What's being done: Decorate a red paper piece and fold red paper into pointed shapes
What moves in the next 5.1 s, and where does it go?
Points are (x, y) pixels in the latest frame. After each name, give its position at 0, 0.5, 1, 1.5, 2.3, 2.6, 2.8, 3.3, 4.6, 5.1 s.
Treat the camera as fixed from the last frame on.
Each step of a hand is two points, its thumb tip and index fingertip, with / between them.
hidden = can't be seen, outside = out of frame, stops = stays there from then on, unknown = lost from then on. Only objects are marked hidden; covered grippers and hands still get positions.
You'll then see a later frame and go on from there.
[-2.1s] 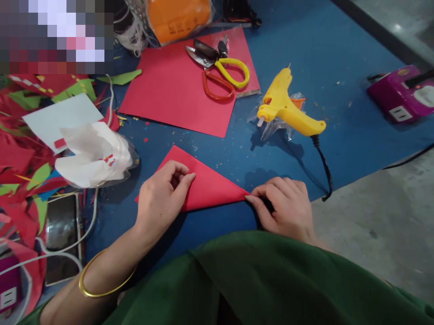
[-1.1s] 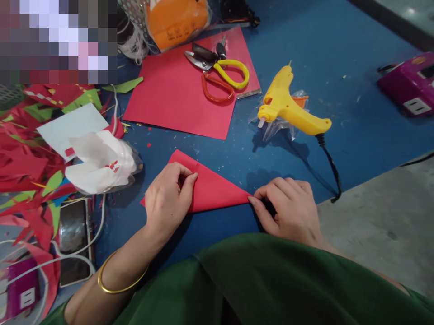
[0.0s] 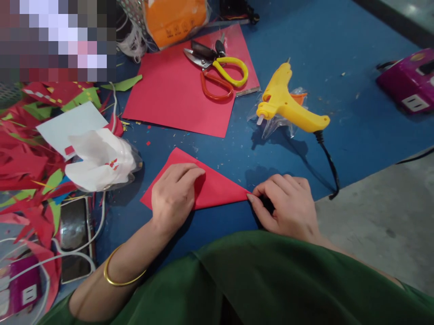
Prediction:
folded red paper sheet: (205, 185) (185, 177) (184, 180) (180, 180) (179, 180) (178, 182) (177, 184) (182, 189) (186, 196) (185, 193)
left hand: (188, 175)/(204, 174) (228, 213)/(221, 180) (239, 241)/(228, 185) unknown
right hand: (251, 192)/(256, 199) (251, 193)/(256, 199) (251, 193)/(256, 198) (254, 192)/(257, 197) (246, 233)/(242, 203) (236, 239)/(228, 201) (238, 243)/(228, 203) (244, 232)/(229, 208) (238, 224)/(220, 209) (230, 204)/(226, 185)

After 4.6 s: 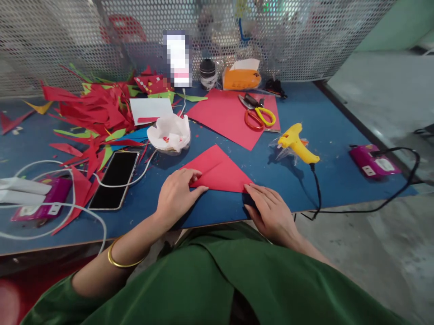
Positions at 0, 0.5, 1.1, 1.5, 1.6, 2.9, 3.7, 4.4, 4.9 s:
folded red paper sheet: (219, 172) (218, 171) (240, 155) (239, 163) (236, 164) (219, 174) (215, 175) (201, 168) (196, 173)
folded red paper sheet: hidden hidden hidden hidden hidden (240, 171) (238, 173) (242, 165) (250, 162)
left hand: (205, 185)/(200, 177) (204, 182)/(201, 185) (208, 154)/(205, 156) (206, 161)/(203, 162) (205, 164)/(202, 163) (216, 179)/(211, 177) (211, 182)/(205, 176) (200, 196)/(208, 198) (188, 193)/(199, 192)
right hand: (248, 205)/(244, 183) (247, 187)/(247, 176) (260, 171)/(257, 169) (258, 171)/(258, 169) (257, 172)/(258, 170) (244, 174)/(255, 184) (249, 173)/(256, 182) (267, 154)/(267, 167) (279, 147)/(277, 158)

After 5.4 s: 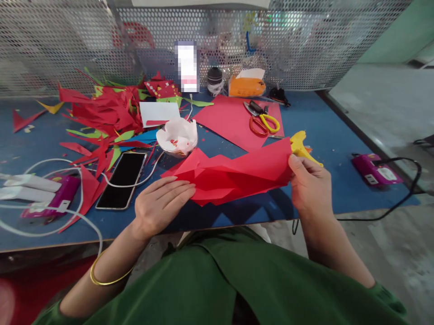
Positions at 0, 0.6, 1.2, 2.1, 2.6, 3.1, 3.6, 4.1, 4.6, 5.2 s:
folded red paper sheet: (197, 176) (195, 182) (191, 185) (202, 193) stops
folded red paper sheet: (256, 170) (259, 173) (266, 173) (249, 91) (228, 117) (232, 116) (232, 109) (232, 111) (226, 112) (226, 112)
scissors with red and yellow handles: (261, 120) (261, 120) (261, 120) (261, 120) (261, 120) (262, 120) (267, 114) (281, 107) (236, 126) (206, 141)
left hand: (186, 195)/(197, 193) (184, 200)/(196, 194) (178, 200)/(192, 194) (205, 144)/(210, 149) (214, 112)/(211, 102) (228, 132)/(231, 116) (242, 138)/(239, 125) (241, 139)/(239, 130) (233, 117)/(239, 126) (202, 139)/(209, 141)
right hand: (289, 156)/(285, 163) (293, 160)/(290, 163) (303, 155)/(301, 160) (313, 23)/(300, 58) (230, 111)/(233, 111) (253, 121)/(256, 116) (254, 113)/(256, 113) (272, 107)/(271, 106) (248, 141)/(239, 113) (250, 113)/(253, 107)

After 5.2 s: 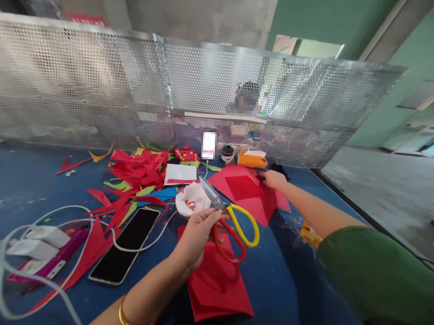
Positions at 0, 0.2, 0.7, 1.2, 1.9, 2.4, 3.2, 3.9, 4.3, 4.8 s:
folded red paper sheet: (218, 280) (218, 280) (218, 280) (218, 280) (218, 280) (218, 280) (216, 255) stops
scissors with red and yellow handles: (227, 215) (225, 219) (225, 221) (221, 218) (224, 218) (248, 219) (261, 234) stops
small black stapler: (261, 177) hidden hidden hidden hidden (248, 190) (248, 190) (248, 190) hidden hidden
left hand: (223, 211)/(228, 214) (225, 214)/(229, 217) (220, 216)/(227, 217) (219, 215)/(224, 214) (225, 216)/(228, 217) (215, 217)/(224, 216) (201, 264)/(201, 255) (213, 289)/(221, 272) outside/(233, 288) outside/(233, 288)

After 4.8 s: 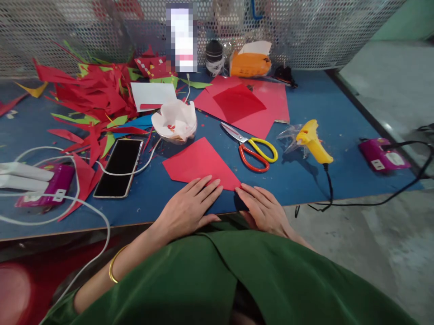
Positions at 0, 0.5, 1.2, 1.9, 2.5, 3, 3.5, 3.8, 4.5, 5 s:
folded red paper sheet: (201, 164) (201, 164) (194, 170) (185, 155) (168, 37) (191, 64) (212, 64) (229, 82) (225, 75) (296, 15)
left hand: (220, 218)/(222, 188) (224, 219)/(228, 188) (185, 203)/(180, 180) (170, 126)/(173, 118) (208, 107)/(205, 109) (227, 134)/(223, 137) (225, 142)/(222, 146) (228, 149)/(227, 153) (229, 141)/(224, 146) (230, 145)/(223, 152)
right hand: (243, 208)/(233, 192) (238, 208)/(232, 189) (237, 207)/(230, 188) (234, 167)/(229, 168) (219, 112)/(217, 117) (224, 101)/(226, 110) (228, 107)/(235, 116) (271, 72)/(266, 85) (238, 102)/(240, 108) (285, 70)/(286, 88)

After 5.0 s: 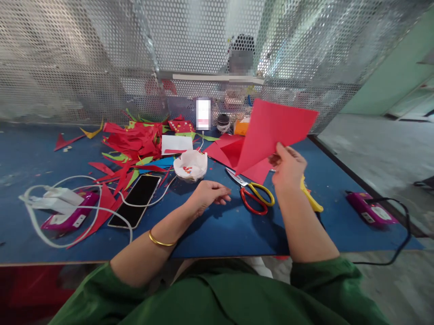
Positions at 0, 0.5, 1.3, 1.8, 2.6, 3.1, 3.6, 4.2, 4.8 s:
folded red paper sheet: (271, 129) (235, 151) (230, 165) (229, 167) (230, 171) (240, 181) (235, 190) (236, 201) (241, 196)
left hand: (235, 188)/(230, 193) (226, 177)/(223, 168) (212, 156)/(207, 163) (215, 164)/(215, 169) (217, 162)/(214, 167) (201, 146)/(215, 163) (219, 163)/(214, 165) (222, 170)/(219, 171) (224, 172)/(218, 171)
right hand: (273, 143)/(276, 152) (250, 152)/(249, 157) (245, 163)/(241, 168) (239, 174)/(239, 168) (262, 180)/(253, 171) (263, 178)/(256, 177) (254, 184)/(252, 186) (253, 191)/(249, 193) (257, 196)/(256, 196)

